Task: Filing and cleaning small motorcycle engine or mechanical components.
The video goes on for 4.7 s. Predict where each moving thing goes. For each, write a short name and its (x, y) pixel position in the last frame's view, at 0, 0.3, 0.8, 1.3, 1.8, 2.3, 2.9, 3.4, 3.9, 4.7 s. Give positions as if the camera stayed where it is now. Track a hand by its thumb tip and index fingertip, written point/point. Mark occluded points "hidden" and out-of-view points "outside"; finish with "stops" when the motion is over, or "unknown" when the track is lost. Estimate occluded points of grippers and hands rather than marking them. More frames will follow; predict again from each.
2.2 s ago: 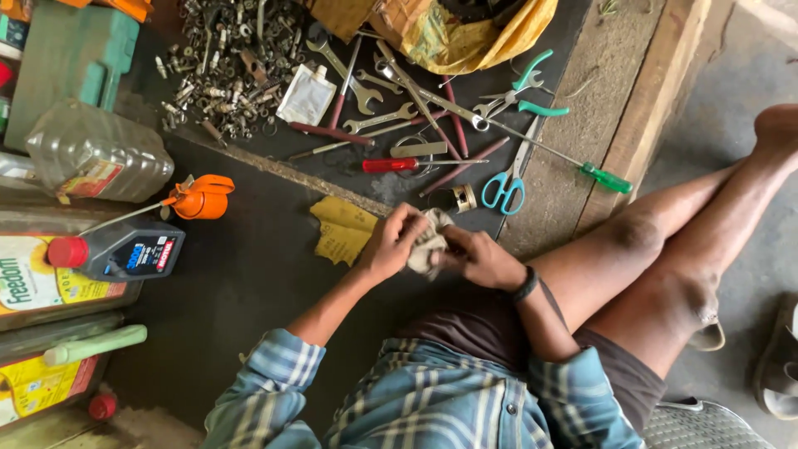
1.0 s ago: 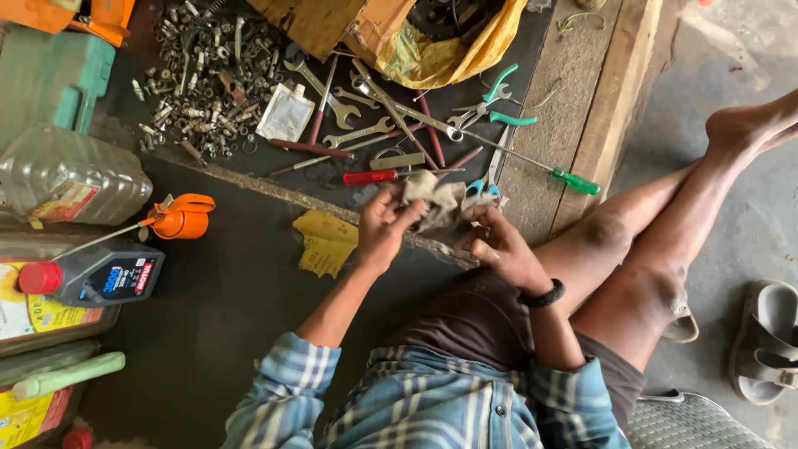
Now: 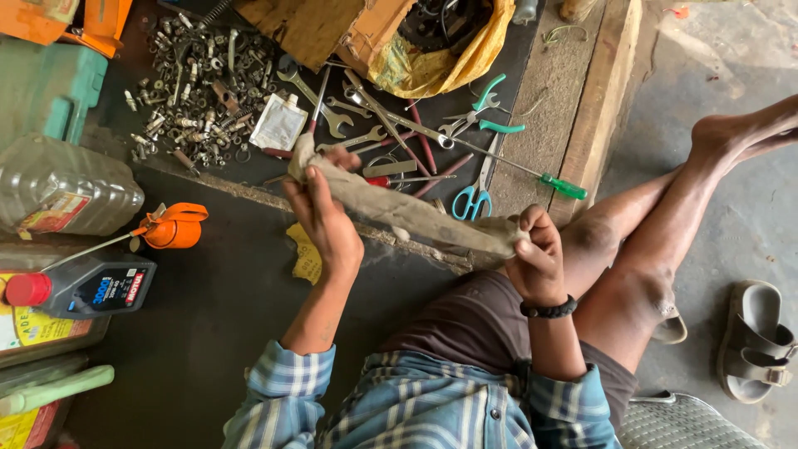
dirty beige rag: (401, 210) (477, 236) (456, 256) (445, 217) (488, 239) (502, 209) (428, 189) (456, 238) (486, 219) (434, 265)
left hand: (319, 172)/(313, 156) (430, 240)/(414, 225) (445, 264)/(445, 260) (442, 192)/(449, 177) (361, 182)/(446, 117) (458, 246)/(509, 210) (416, 180)/(438, 155) (458, 252)/(475, 226) (485, 238)/(503, 189) (444, 271)/(439, 263)
right hand: (518, 249)/(528, 231) (524, 218)/(533, 213) (476, 231)/(484, 227) (463, 229)/(454, 213) (453, 239)/(458, 207) (503, 206)/(503, 192) (433, 227)/(432, 208) (472, 219)/(466, 197) (502, 215)/(492, 205) (425, 305)/(426, 286)

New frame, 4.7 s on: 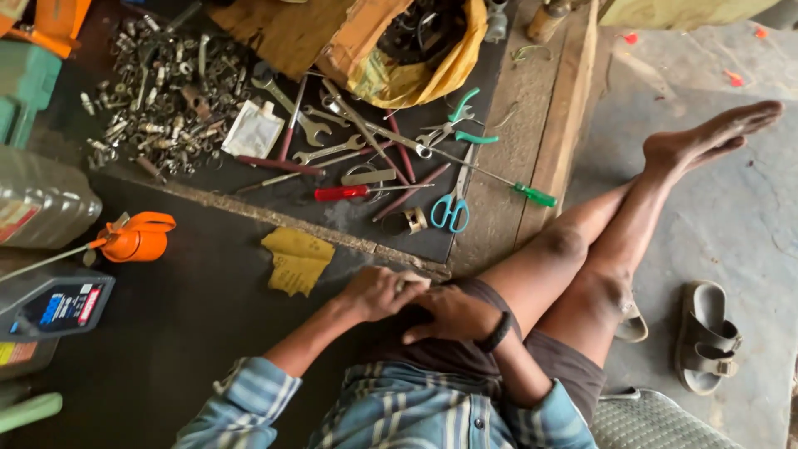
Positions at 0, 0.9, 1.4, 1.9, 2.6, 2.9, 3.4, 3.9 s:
dirty beige rag: (409, 283) (322, 291) stops
left hand: (421, 289)/(415, 281) (396, 241)/(389, 239) (369, 226)/(364, 225) (398, 262)/(395, 256) (399, 244)/(394, 234) stops
right hand: (404, 325)/(403, 305) (470, 211)/(468, 213) stops

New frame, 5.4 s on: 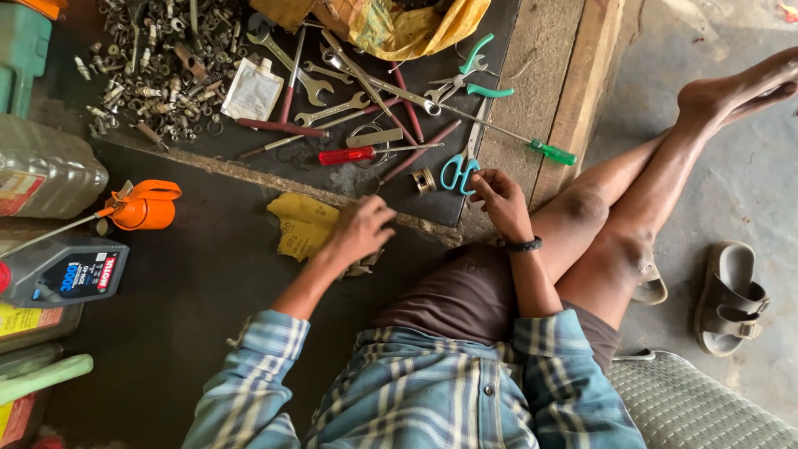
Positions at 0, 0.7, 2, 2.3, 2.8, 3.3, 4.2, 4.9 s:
small metal piston: (424, 180) (424, 180) hidden (405, 177) (332, 187) stops
flat metal file blade: (375, 137) (375, 137) (375, 137) (375, 137) (375, 137) (375, 137) hidden (461, 209)
left hand: (392, 226)/(387, 215) (420, 226)/(410, 225) (442, 197)/(429, 164) (415, 188)/(397, 155) (360, 185)/(332, 167) (434, 185)/(433, 178) (388, 141)/(384, 133) (421, 216)/(411, 196)
right hand: (476, 178)/(473, 178) (477, 180)/(474, 179) (490, 174)/(486, 176) (488, 174)/(484, 177) (482, 177)/(478, 178) (468, 190)/(468, 178) (477, 183)/(478, 176) (464, 188)/(464, 199)

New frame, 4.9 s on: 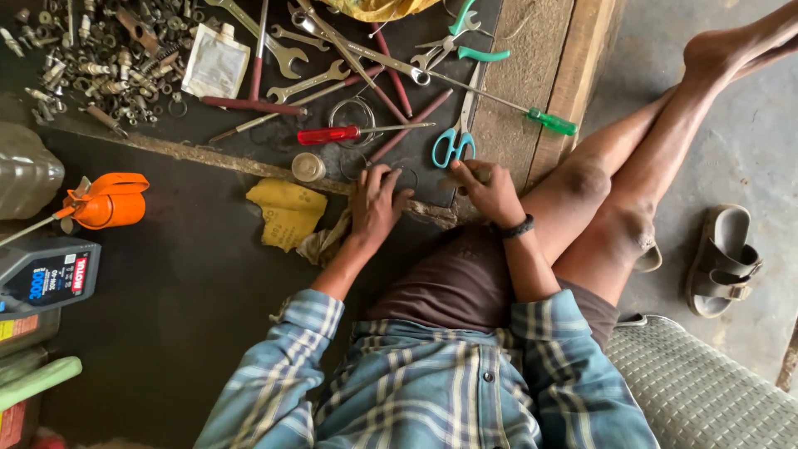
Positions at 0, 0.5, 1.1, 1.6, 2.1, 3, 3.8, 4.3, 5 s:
flat metal file blade: (451, 183) (475, 166) (504, 145) (485, 142) (494, 140) (491, 142) (488, 142) (482, 146) (512, 203)
thin piston ring: (403, 182) hidden hidden hidden hidden hidden hidden (400, 178) (447, 205)
blue-handled scissors: (458, 136) (458, 139) (469, 92) stops
left hand: (409, 191)/(398, 170) (405, 190)/(403, 165) (399, 182)/(400, 164) (405, 191)/(404, 176) (408, 196)/(404, 181) (408, 189)/(401, 163) (410, 191)/(402, 160) (413, 181)/(401, 174) (434, 197)/(444, 192)
right hand: (456, 161)/(455, 173) (448, 158)/(465, 166) (508, 114)/(508, 121) (482, 126)/(477, 142) (487, 124)/(487, 138) (484, 123)/(485, 136) (482, 124)/(484, 136) (480, 123)/(482, 140) (498, 197)/(503, 186)

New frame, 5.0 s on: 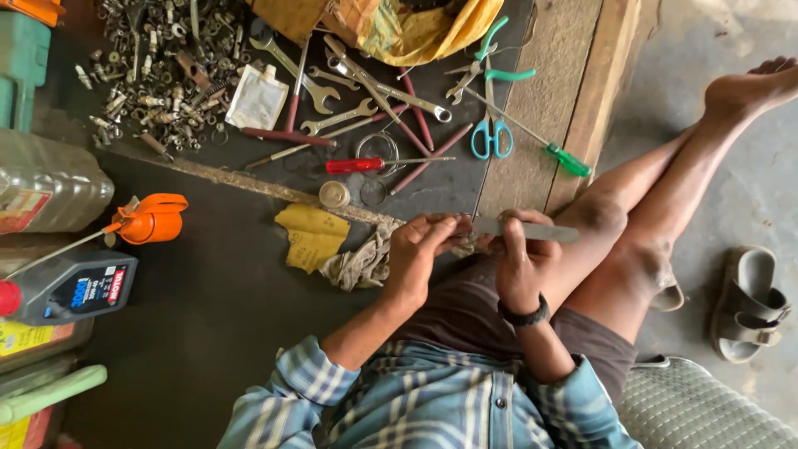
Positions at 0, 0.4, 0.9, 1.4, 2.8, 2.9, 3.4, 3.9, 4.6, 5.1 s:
flat metal file blade: (524, 229) (560, 240) (607, 293) (645, 327) (533, 345) (530, 345) (533, 346) (547, 326) (611, 306) (590, 308)
thin piston ring: (459, 231) (481, 245) (507, 278) (510, 288) hidden hidden (511, 260) (518, 276) (506, 285) (503, 289)
left hand: (448, 223)/(458, 218) (463, 252)/(473, 234) (483, 284)/(493, 268) (477, 283)/(486, 267) (481, 278)/(490, 268) (481, 278)/(488, 265) (476, 273)/(486, 263) (476, 271)/(479, 267) (487, 282)/(477, 286) (493, 285)/(480, 286)
right hand: (510, 223)/(514, 213) (519, 238)/(544, 224) (553, 284)/(565, 276) (581, 294)/(598, 292) (494, 300)/(524, 299) (491, 306)/(520, 302) (495, 301)/(525, 310) (521, 292)/(545, 300) (549, 285)/(567, 277) (531, 276)/(561, 282)

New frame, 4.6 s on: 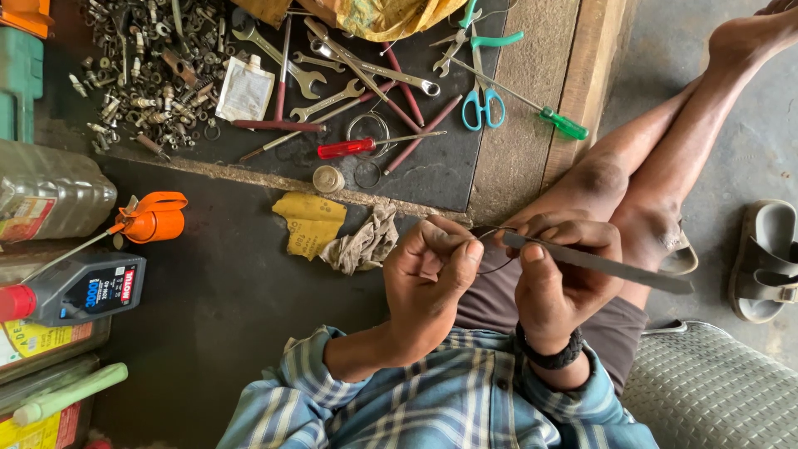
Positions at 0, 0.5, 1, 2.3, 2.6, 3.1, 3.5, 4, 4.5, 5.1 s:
flat metal file blade: (597, 263) (578, 267) (574, 265) (569, 286) (502, 303) (510, 304) (507, 303) (507, 303) (508, 302) (500, 301)
thin piston ring: (491, 251) (486, 254) (485, 253) (484, 243) (484, 231) (483, 232) (486, 230) (487, 229) (492, 230) (494, 224)
left hand: (472, 249)/(462, 253) (477, 251)/(464, 253) (474, 249)/(464, 252) (466, 241)/(454, 243) (459, 239)/(449, 239) (460, 242)/(450, 242) (461, 241)/(455, 242) (464, 242)/(455, 244) (461, 241)/(434, 232) (459, 241)/(431, 238)
right hand: (533, 246)/(553, 238) (517, 240)/(547, 243) (513, 241)/(545, 240) (549, 264)/(560, 251) (473, 253)/(491, 248) (469, 247)/(493, 247) (474, 249)/(495, 250) (473, 252)/(494, 248) (479, 244)/(496, 246) (456, 264)/(483, 247)

